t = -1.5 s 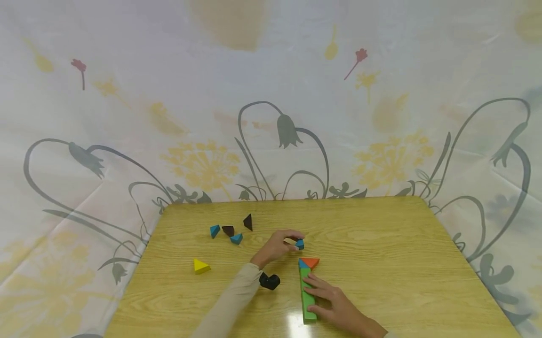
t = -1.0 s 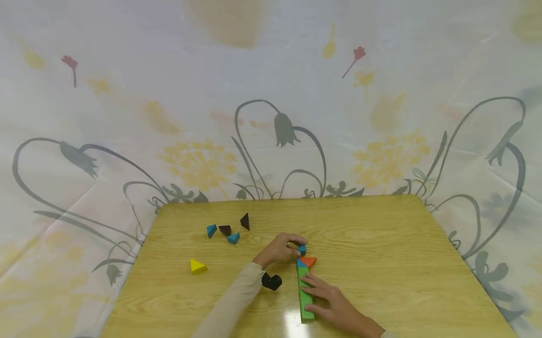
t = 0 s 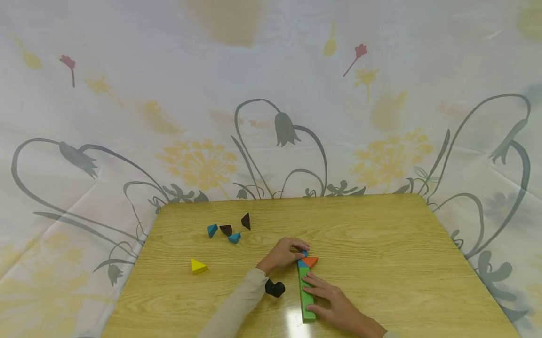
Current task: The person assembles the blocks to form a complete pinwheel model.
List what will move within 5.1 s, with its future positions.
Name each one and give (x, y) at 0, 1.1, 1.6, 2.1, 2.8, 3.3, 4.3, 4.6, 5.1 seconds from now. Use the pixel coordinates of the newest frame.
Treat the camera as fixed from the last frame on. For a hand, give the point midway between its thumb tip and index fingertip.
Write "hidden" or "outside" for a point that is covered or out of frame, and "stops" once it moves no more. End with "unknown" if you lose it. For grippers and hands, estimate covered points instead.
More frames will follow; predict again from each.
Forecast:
left hand: (309, 252) (310, 250) (309, 251) (309, 252) (308, 249) (303, 248) (256, 238) (246, 233) (246, 217)

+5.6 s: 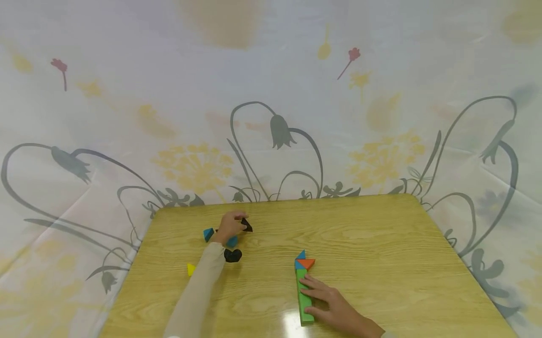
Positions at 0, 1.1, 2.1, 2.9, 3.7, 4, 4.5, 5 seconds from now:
dark brown triangular block: (246, 225) (260, 233) (272, 237) (283, 241) (288, 246) (289, 246) (290, 248) (293, 250)
left hand: (250, 220) (264, 232) (275, 236) (287, 240) (291, 243) (293, 244) stops

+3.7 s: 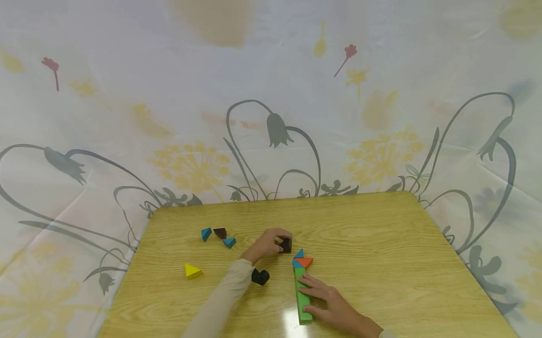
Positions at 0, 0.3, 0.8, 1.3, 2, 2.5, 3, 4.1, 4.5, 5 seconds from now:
left hand: (289, 242) (291, 243) (292, 245) (294, 244) (296, 244) (296, 239) (299, 243) stops

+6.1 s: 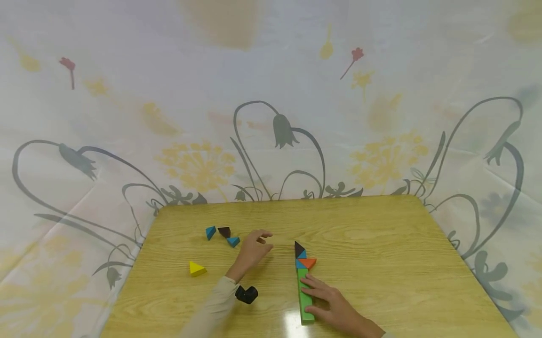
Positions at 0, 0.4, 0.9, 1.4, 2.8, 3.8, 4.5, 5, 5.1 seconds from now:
small blue triangular block: (234, 241) (234, 241) (233, 240) (236, 243) (247, 242) (267, 245) (275, 247) (282, 249) (284, 249)
left hand: (275, 239) (250, 235) (239, 238) (243, 241) (254, 240) (274, 243) (284, 244) (290, 246) (291, 247)

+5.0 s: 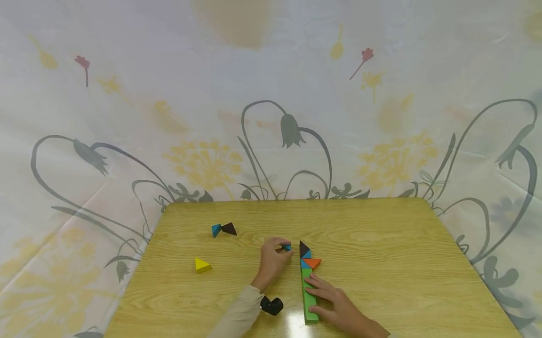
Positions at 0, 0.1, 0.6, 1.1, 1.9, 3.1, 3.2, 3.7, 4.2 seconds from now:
small blue triangular block: (287, 248) (289, 248) (292, 252) (296, 254) stops
left hand: (295, 246) (296, 247) (299, 251) (300, 248) (301, 248) (259, 234) (253, 232) (236, 224) (233, 224)

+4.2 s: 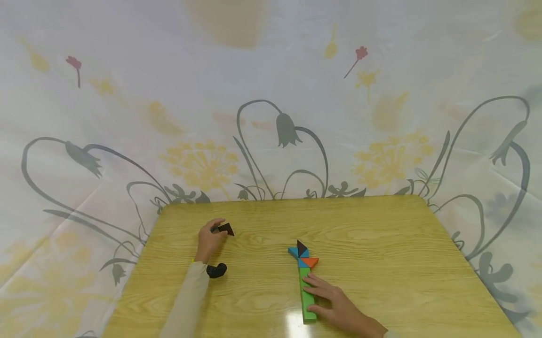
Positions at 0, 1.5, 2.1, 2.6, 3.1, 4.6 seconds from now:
dark brown triangular block: (226, 228) (234, 233) (245, 239) (255, 245) (265, 249) (285, 255)
left hand: (230, 224) (238, 234) (246, 238) (256, 244) (266, 248) (286, 254)

